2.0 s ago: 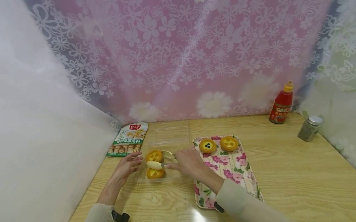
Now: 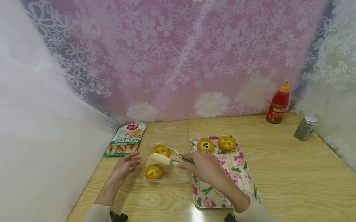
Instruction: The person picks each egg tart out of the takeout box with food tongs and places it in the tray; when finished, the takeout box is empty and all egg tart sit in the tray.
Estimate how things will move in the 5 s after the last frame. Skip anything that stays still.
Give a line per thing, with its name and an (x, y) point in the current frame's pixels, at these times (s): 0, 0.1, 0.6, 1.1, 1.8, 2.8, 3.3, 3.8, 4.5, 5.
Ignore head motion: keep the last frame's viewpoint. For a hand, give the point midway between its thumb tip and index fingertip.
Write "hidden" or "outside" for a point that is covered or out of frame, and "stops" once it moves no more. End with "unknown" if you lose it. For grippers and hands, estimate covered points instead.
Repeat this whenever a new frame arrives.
metal tongs with cream tips: (173, 162) (175, 163) (192, 162) (209, 162) (221, 170) (222, 173) (223, 173) (224, 167) (201, 171) (186, 170)
egg tart with yellow fruit pieces: (160, 151) (161, 151) (177, 148) (193, 147) (205, 154) (209, 157) stops
right hand: (183, 160) (185, 161) (202, 161) (218, 161) (231, 169) (233, 172) (235, 171) (237, 163) (212, 161) (196, 158)

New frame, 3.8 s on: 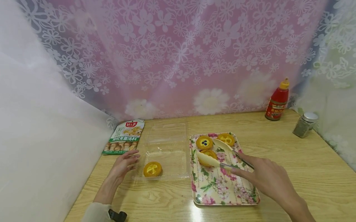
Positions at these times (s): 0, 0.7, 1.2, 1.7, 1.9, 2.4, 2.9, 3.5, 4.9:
metal tongs with cream tips: (224, 165) (200, 169) (186, 168) (172, 166) (168, 166) (165, 170) (164, 170) (165, 168) (196, 162)
egg tart with yellow fruit pieces: (152, 169) (152, 169) (152, 169) (152, 169) (152, 169) (152, 169) (151, 168) (152, 168) (177, 156)
right hand: (236, 161) (211, 159) (195, 156) (182, 158) (179, 160) (175, 165) (172, 169) (173, 168) (205, 162)

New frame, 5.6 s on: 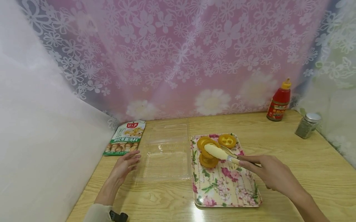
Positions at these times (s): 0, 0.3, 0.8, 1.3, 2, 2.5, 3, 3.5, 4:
metal tongs with cream tips: (231, 159) (244, 160) (254, 167) (252, 169) (267, 162) (283, 149) (277, 158) (275, 156) (272, 157)
egg tart with yellow fruit pieces: (210, 149) (221, 148) (231, 157) stops
right hand: (241, 160) (253, 160) (264, 167) (261, 169) (282, 162) (293, 152) (291, 154) (289, 159) (288, 162)

